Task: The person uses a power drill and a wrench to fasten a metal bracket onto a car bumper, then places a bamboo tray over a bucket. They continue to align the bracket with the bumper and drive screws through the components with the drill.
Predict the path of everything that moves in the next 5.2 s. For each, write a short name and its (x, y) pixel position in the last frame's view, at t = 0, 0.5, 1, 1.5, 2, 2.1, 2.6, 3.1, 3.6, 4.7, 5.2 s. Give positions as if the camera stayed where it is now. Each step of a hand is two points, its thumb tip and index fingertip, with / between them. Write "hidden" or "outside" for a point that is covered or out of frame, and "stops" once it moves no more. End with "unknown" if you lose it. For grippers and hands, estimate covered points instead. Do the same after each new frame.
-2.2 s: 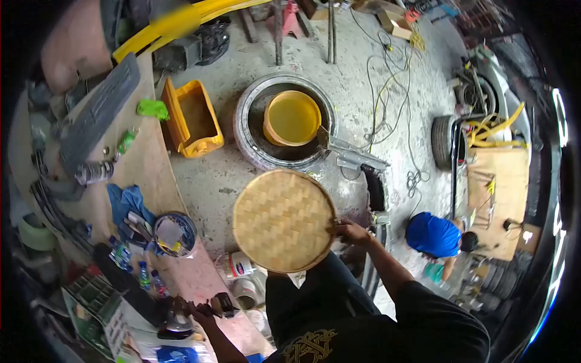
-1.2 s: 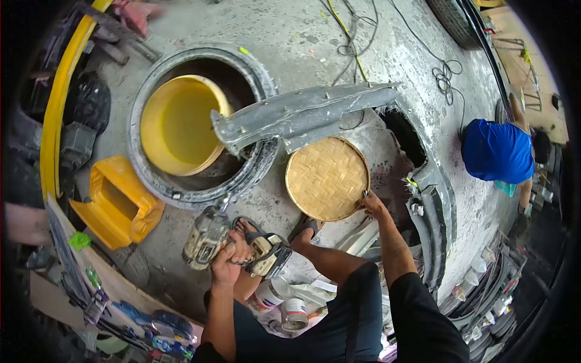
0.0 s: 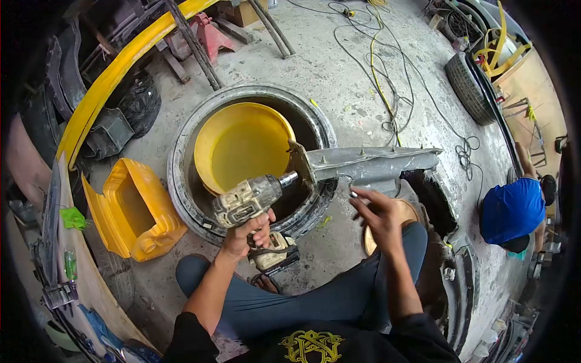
cordless power drill: (257, 216) (265, 218) (264, 221) (266, 223) (254, 224) (248, 226) (262, 218) (259, 220) (262, 221) (256, 226) (265, 217)
small metal wrench: (360, 198) (340, 190) (331, 190) (330, 187) (329, 185) (327, 185) (325, 187) (328, 188) (322, 183) (321, 205) (333, 200)
left hand: (260, 215)/(271, 218) (272, 213)/(283, 220) (270, 216)/(284, 221) (274, 213)/(275, 228) (260, 216)/(279, 217) (253, 219)/(271, 220) (271, 211)/(284, 219) (265, 213)/(279, 222) (263, 211)/(283, 218) (262, 227)/(274, 225) (272, 224)/(276, 222)
right hand: (356, 202)/(355, 190) (324, 182)/(325, 177) (318, 187)/(316, 176) (319, 186)/(316, 175) (320, 182)/(319, 173) (317, 185)/(318, 173) (310, 183)/(319, 176) (317, 187)/(319, 173) (319, 181)/(324, 171) (297, 211)/(302, 186) (308, 199)/(304, 192)

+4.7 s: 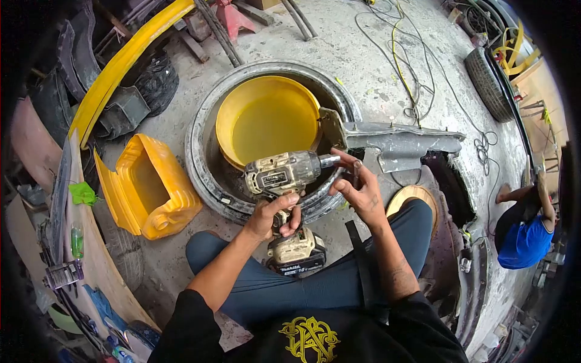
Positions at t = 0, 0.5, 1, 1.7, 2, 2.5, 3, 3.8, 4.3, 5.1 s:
cordless power drill: (285, 196) (297, 185) (289, 190) (282, 185) (286, 184) (292, 181) (296, 181) (296, 183) stops
small metal wrench: (357, 174) (369, 170) (376, 165) (369, 158) (362, 160) (364, 160) (365, 161) (363, 159) (364, 161) (361, 157)
left hand: (293, 196)/(304, 195) (305, 192)/(307, 191) (301, 197)/(307, 197) (299, 186)/(301, 179) (303, 186)/(304, 181) (309, 183)/(312, 179) (311, 184)/(313, 190) (308, 183)/(319, 188) (308, 182)/(312, 189) (305, 186)/(318, 187)
right hand: (332, 179)/(337, 154) (344, 167)/(339, 161) (356, 164)/(354, 155) (357, 151)/(356, 145) (352, 150)/(348, 146) (352, 154)/(350, 144) (353, 159)/(350, 140) (354, 158)/(350, 141) (353, 156)/(351, 140) (354, 153)/(353, 141)

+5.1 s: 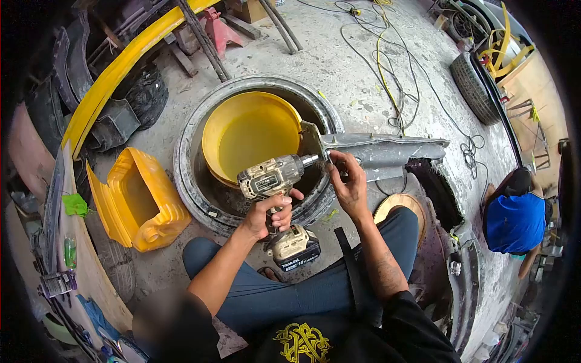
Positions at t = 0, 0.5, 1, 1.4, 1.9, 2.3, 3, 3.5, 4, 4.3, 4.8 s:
round woven bamboo tray: (399, 208) (399, 208) (399, 208) (399, 208) (399, 208) (399, 208) (399, 208) (399, 208) (399, 221) (385, 200) (390, 203)
cordless power drill: (274, 198) (267, 204) (258, 222) (291, 231) (351, 233) (321, 244) (302, 267) stops
small metal wrench: (340, 169) (339, 166) (351, 169) (358, 207) (361, 234) (363, 248) (378, 244) (364, 245) (401, 235) (396, 216) (424, 203)
left hand: (286, 198)/(299, 199) (275, 205)/(292, 205) (258, 235)/(288, 236) (323, 247)/(324, 240) (381, 236)/(375, 237) (357, 246)/(349, 240) (319, 271)/(319, 256) (331, 254)/(330, 250) (373, 215)/(367, 218) (355, 204)/(349, 210) (376, 228)/(369, 233)
right hand: (333, 165)/(332, 154) (331, 166)/(333, 154) (344, 169)/(349, 165) (415, 185)/(404, 191) (409, 251)/(406, 255) (361, 252)/(362, 246) (373, 245)/(376, 243) (362, 250)/(365, 247) (395, 235)/(397, 236) (392, 215)/(394, 217) (419, 202)/(417, 204)

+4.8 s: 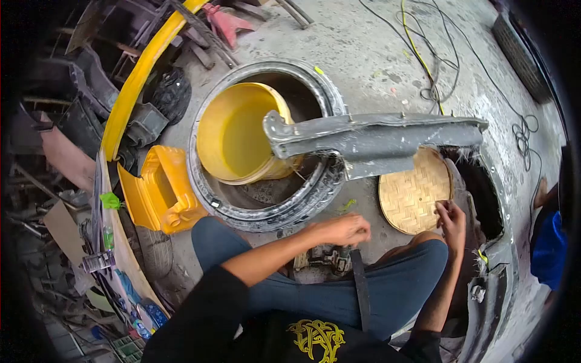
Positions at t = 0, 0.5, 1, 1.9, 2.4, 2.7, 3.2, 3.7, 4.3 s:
small metal wrench: (446, 208) (314, 158) (310, 148) (309, 152) stops
left hand: (370, 236)/(365, 239) (268, 158)/(273, 153) (267, 157)/(269, 151) (265, 157)/(269, 147) (266, 154)/(271, 150) (269, 160)/(270, 148) (268, 160)/(260, 151) (263, 159)/(262, 147) (264, 155)/(270, 151)
right hand: (438, 206)/(438, 206) (292, 160)/(294, 152) (281, 151)/(285, 152) stops

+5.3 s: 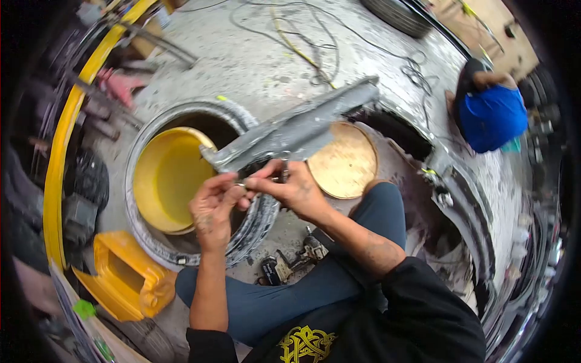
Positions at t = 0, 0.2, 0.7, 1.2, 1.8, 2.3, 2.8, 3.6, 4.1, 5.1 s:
round woven bamboo tray: (342, 160) (342, 160) (342, 161) (355, 183) (345, 210) (297, 178) (137, 190) (158, 189) (162, 186) (164, 178)
small metal wrench: (283, 174) (308, 158) (392, 138) (425, 140) (474, 151) (514, 159) (191, 191) (205, 165) (212, 153) (202, 180)
gray car bumper with end bracket: (322, 113) (322, 113) (322, 113) (322, 113) (322, 113) (322, 113) (322, 113) (326, 110) (333, 106) (337, 113)
small metal nut: (238, 182) (247, 174) (200, 190) (150, 208) stops
short metal bolt: (244, 183) (263, 169) (364, 131) (426, 111) (455, 142) (473, 138) (180, 173) (172, 181) stops
left hand: (237, 188)/(236, 178) (263, 176)/(255, 158) (321, 180)/(306, 180) (318, 201)/(319, 199) (295, 224)/(295, 223) (212, 230)/(220, 219) (124, 243)/(129, 237) (137, 231)/(144, 228) (140, 229)/(146, 227) (133, 214)/(137, 218)
right hand: (254, 182)/(254, 184) (278, 164)/(273, 170) (402, 107)/(397, 94) (436, 115)/(431, 106) (462, 139)/(455, 130) (485, 154)/(473, 119) (172, 198)/(169, 183) (187, 183)/(210, 159) (200, 161)/(219, 152) (192, 193)/(211, 183)

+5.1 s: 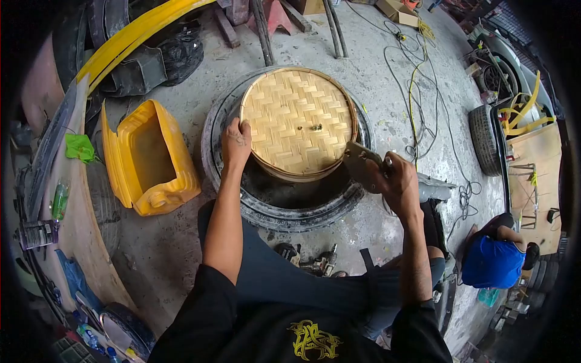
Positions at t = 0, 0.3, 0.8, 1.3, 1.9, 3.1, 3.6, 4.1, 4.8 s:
round woven bamboo tray: (298, 122) (290, 133) (291, 137) (300, 134) (300, 128) (304, 149) stops
small metal wrench: (387, 166) (396, 155) (387, 169) (346, 224) (273, 225) (489, 170) (485, 168) (474, 176) (475, 207)
gray car bumper with end bracket: (430, 189) (438, 188) (429, 190) (404, 207) (373, 214) (432, 217) (452, 202) (451, 204) (446, 216)
left hand: (247, 120)/(242, 126) (235, 127)/(231, 135) (232, 128)/(231, 128) (244, 118)/(240, 117) (244, 117)/(242, 122) (226, 131)/(216, 119) (450, 166)/(437, 142) (441, 178)/(429, 156) (436, 200)/(421, 161)
right hand: (372, 166)/(387, 173) (381, 153)/(400, 162) (375, 169)/(388, 174) (331, 218)/(351, 223) (272, 228)/(281, 221) (472, 175)/(469, 184) (471, 191)/(471, 186) (464, 194)/(463, 192) (469, 223)/(468, 212)

